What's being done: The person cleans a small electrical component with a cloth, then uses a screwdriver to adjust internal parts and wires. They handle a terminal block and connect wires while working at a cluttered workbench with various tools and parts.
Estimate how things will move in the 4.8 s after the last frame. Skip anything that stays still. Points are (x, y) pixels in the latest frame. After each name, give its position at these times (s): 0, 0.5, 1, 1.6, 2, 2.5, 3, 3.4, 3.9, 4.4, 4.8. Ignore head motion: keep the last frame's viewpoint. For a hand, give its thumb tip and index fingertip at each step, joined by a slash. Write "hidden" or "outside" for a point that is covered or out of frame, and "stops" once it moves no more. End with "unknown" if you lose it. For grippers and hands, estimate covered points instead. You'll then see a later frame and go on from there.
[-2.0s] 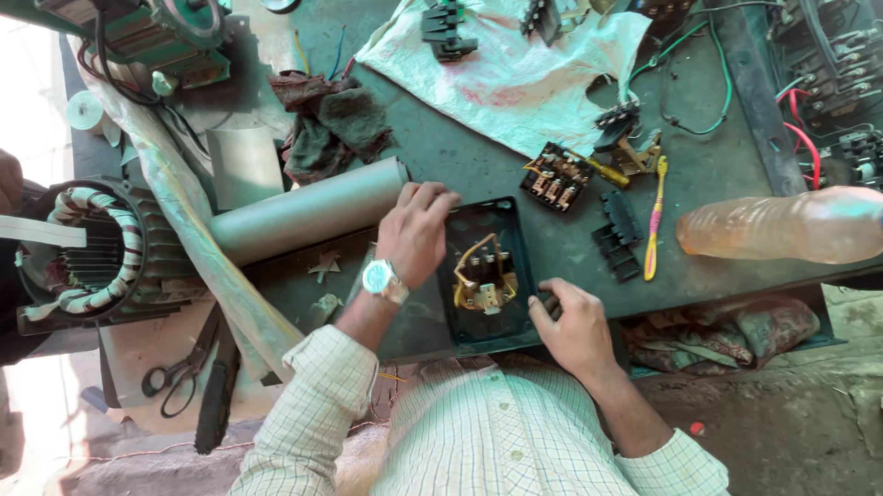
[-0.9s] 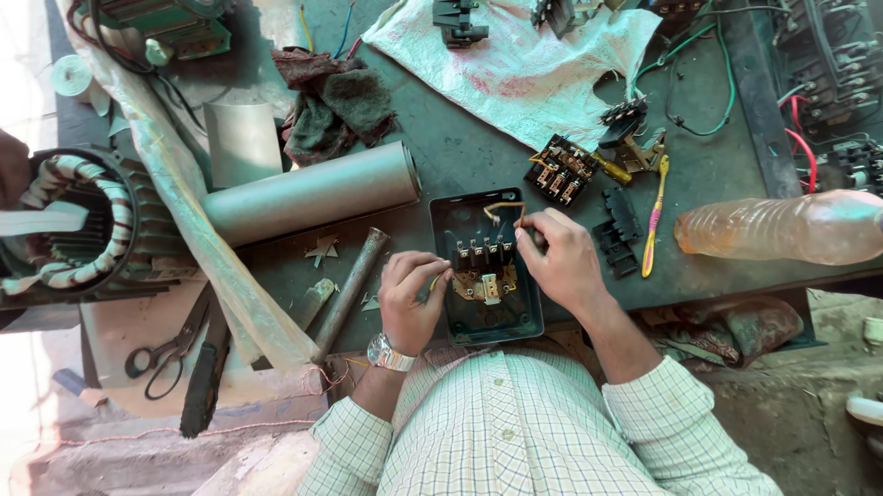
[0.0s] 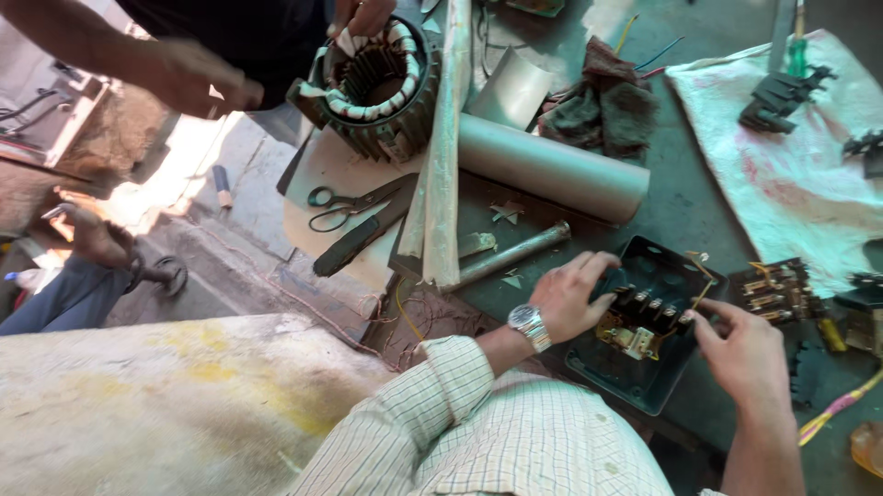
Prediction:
black relay block with brass contacts: (777, 292) (777, 292) (777, 292) (777, 292) (777, 292) (777, 292) (777, 292) (777, 292) (777, 292) (783, 272) (710, 282)
left hand: (611, 296)/(614, 263) (606, 301)/(610, 264) (603, 295)/(611, 256) (606, 293)/(614, 255) (604, 291)/(611, 254) (601, 288)/(610, 248) (624, 268)/(648, 226) (634, 279)/(652, 248) (638, 278)/(654, 249) (655, 273)/(667, 244) (683, 217)/(702, 245)
right hand: (688, 312)/(698, 302) (683, 313)/(692, 309) (682, 314)/(690, 302) (685, 321)/(686, 307) (675, 335)/(690, 302) (652, 333)/(680, 317) (659, 341)/(669, 334) (660, 332)/(669, 319) (668, 331)/(672, 315) (747, 299)/(854, 256) (713, 327)/(817, 265)

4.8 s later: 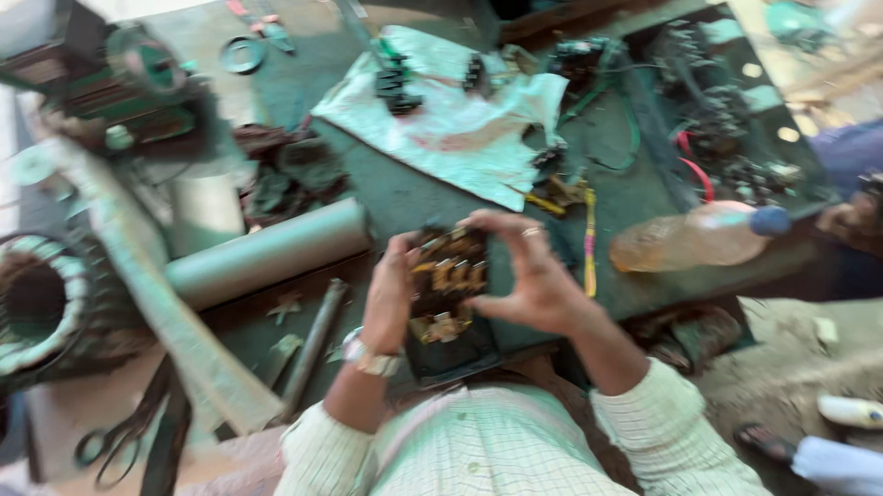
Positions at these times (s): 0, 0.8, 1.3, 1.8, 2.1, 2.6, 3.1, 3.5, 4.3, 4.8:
black relay block with brass contacts: (450, 267) (396, 307) (406, 308) (403, 314) (398, 325) (392, 329) (395, 329) (400, 331) (389, 344) (385, 342)
flat black plastic cover plate: hidden (558, 242) (527, 258) (492, 257) stops
ribbed black plastic cover: hidden (556, 270) (542, 277) (501, 287) stops
white woven cloth with pink stains: (444, 117) (444, 117) (444, 117) (444, 117) (444, 104) (435, 104) (435, 105) (431, 96) (430, 108) (430, 106)
left hand: (398, 236)/(433, 238) (345, 287)/(403, 274) (353, 286)/(411, 275) (351, 294)/(411, 282) (344, 302)/(403, 288) (337, 310)/(395, 293) (342, 310)/(398, 295) (350, 308)/(404, 294) (338, 327)/(393, 309) (335, 327)/(389, 310)
right hand: (471, 304)/(479, 218) (550, 279)/(564, 250) (535, 266)/(540, 251) (535, 228)/(542, 215) (501, 174)/(507, 174) (491, 152)/(489, 118) (497, 169)/(483, 143) (490, 171)/(480, 162) (496, 174)/(491, 164) (493, 182)/(489, 175)

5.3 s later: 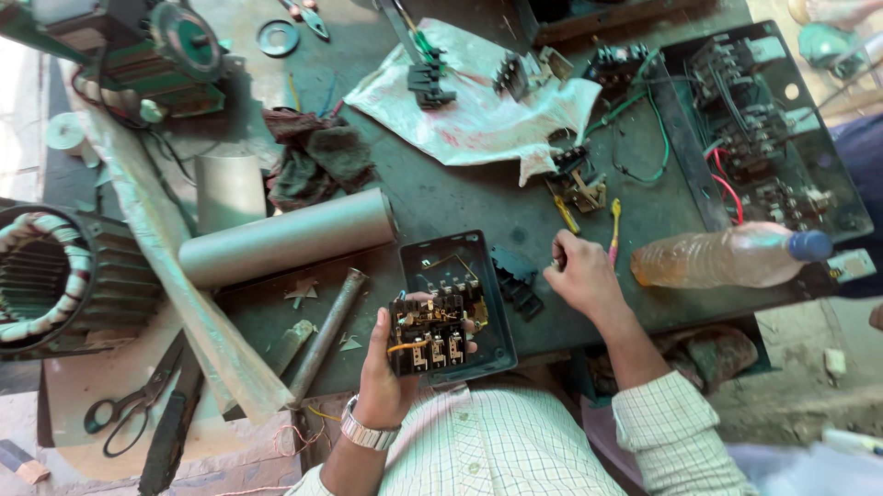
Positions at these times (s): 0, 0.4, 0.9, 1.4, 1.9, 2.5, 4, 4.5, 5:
black relay block with brass contacts: (429, 333) (453, 340) (474, 365) (479, 372) (480, 376) (476, 369) (491, 370) (498, 376) (499, 379)
small metal contact strip: (557, 260) (553, 278) (525, 331) (514, 351) (513, 357) (500, 353) hidden hidden hidden
small metal contact strip: hidden hidden (558, 281) (558, 281) (558, 281) (558, 281) (520, 292) (502, 337) (490, 350)
left hand: (381, 309)/(434, 301) (412, 301)/(466, 304) (439, 307)/(502, 331) (446, 311)/(508, 338) (451, 313)/(513, 339) (448, 310)/(506, 332) (465, 355)/(490, 337) (477, 353)/(492, 353) (478, 353)/(494, 356)
right hand: (550, 264)/(559, 256) (568, 276)/(562, 269) (543, 337)/(535, 326) (532, 351)/(525, 340) (526, 356)/(524, 349) (534, 350)/(513, 349) (537, 297)/(531, 287) (513, 334)/(509, 328) (511, 347)/(495, 341)

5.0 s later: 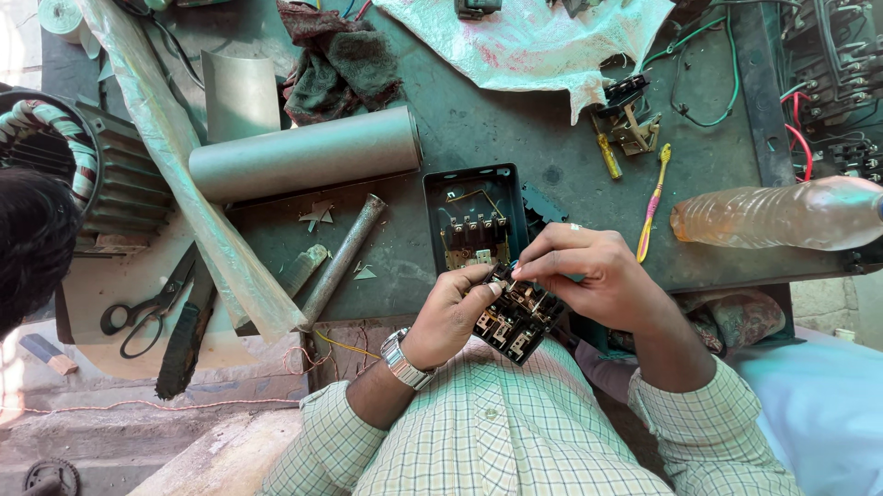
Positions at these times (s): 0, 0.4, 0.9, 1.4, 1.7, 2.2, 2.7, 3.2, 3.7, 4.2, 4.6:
black relay block with brass contacts: (516, 316) (513, 312) (509, 305) (507, 304) (501, 303) (498, 299) (495, 279) (485, 271) (417, 273) (378, 317) (375, 277)
left hand: (497, 288)/(513, 292) (490, 286)/(509, 279) (466, 273)/(484, 260) (463, 267)/(485, 258) (460, 263)/(476, 254) (456, 262)/(476, 250) (458, 248)/(482, 243) (447, 241)/(473, 233) (365, 254)/(407, 246) (310, 304)/(368, 278) (316, 257)/(366, 229)
right hand: (535, 283)/(520, 274) (544, 271)/(520, 257) (539, 275)/(521, 267) (549, 268)/(528, 257) (558, 274)/(538, 274) (565, 270)/(544, 256) (544, 312)/(529, 283) (558, 278)/(541, 267) (557, 3)/outside outside outside

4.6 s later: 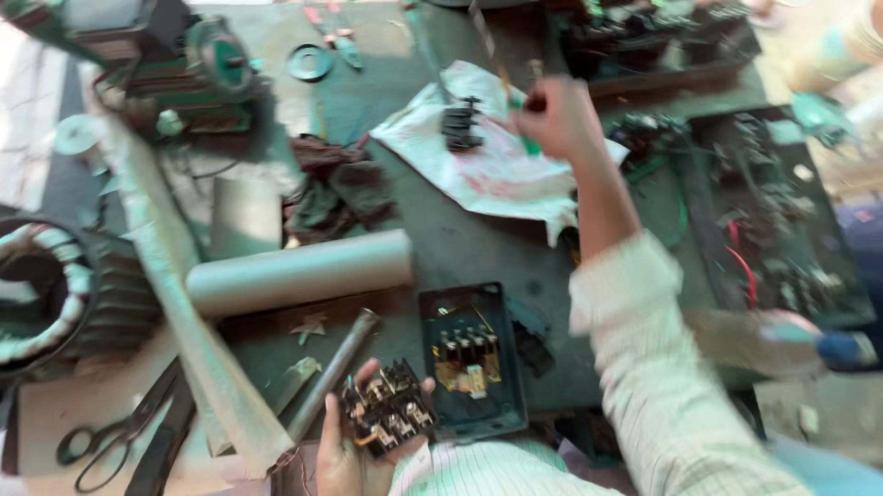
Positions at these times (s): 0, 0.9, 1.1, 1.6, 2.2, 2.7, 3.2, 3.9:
black relay block with brass contacts: (388, 409) (491, 363) (492, 358) (503, 352) (527, 360) (529, 354) (539, 349) (531, 340)
ribbed black plastic cover: (533, 351) (557, 344) (563, 354) (587, 370) (626, 369) stops
green-handled screwdriver: (513, 94) (587, 283) stops
left hand: (327, 390)/(378, 357) (440, 341)/(489, 322) (439, 343)/(486, 322) (454, 339)/(496, 324) (484, 348)/(521, 322) (489, 344)/(524, 318) (498, 338)/(533, 314) (496, 334)/(524, 304)
right hand: (510, 118)/(528, 109) (545, 360)/(568, 326) (557, 364)/(569, 341) (596, 395)/(592, 366) (553, 392)/(560, 379) (556, 384)/(560, 374) (562, 377)/(570, 368) (559, 368)/(569, 363)

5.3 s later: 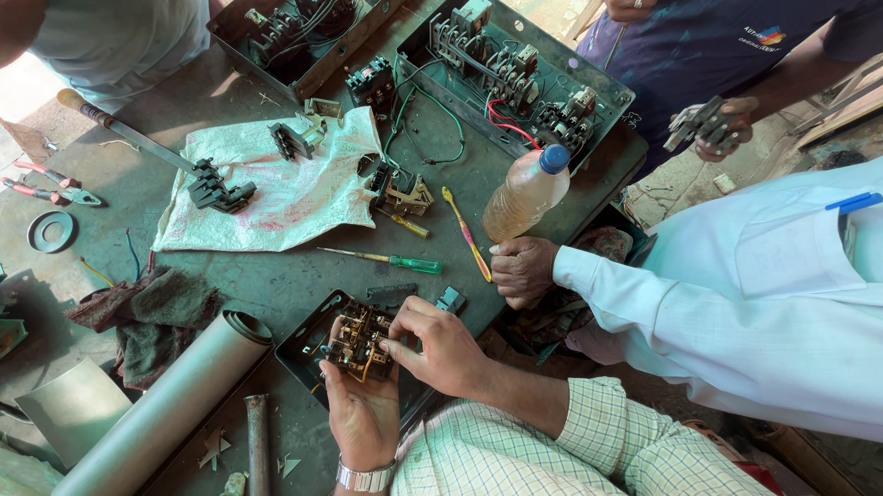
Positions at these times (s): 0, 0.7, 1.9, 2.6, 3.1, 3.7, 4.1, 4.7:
black relay block with brass contacts: (362, 340) (362, 341) (358, 355) (386, 354) (363, 355) (373, 350) stops
left hand: (319, 362)/(339, 322) (320, 362)/(340, 321) (313, 382)/(341, 350) (341, 370)/(371, 340) (314, 366)/(343, 332) (325, 364)/(352, 334) stops
right hand: (385, 347)/(397, 339) (388, 348)/(388, 337) (422, 299)/(423, 292) (392, 325)/(398, 315) (375, 323)/(383, 315) (387, 325)/(394, 314) (386, 326)/(395, 314) (381, 322)/(384, 310)

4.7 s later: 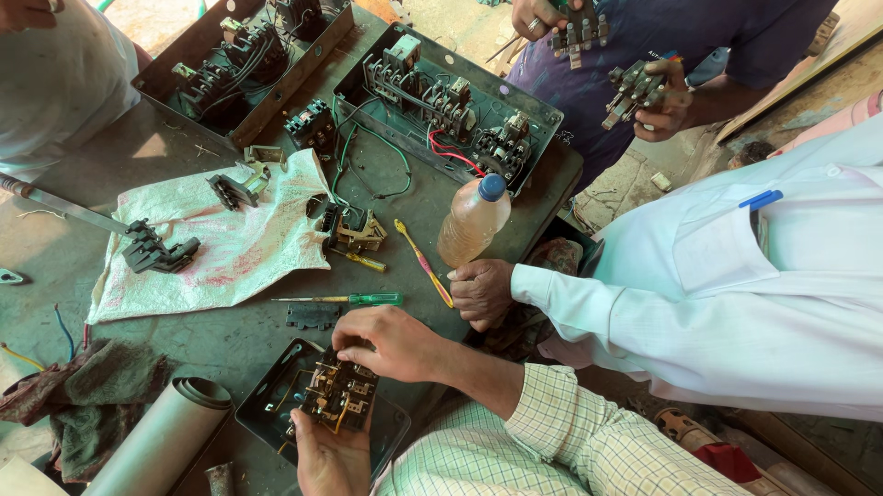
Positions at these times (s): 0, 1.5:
left hand: (290, 413)/(319, 382) (279, 415)/(302, 377)

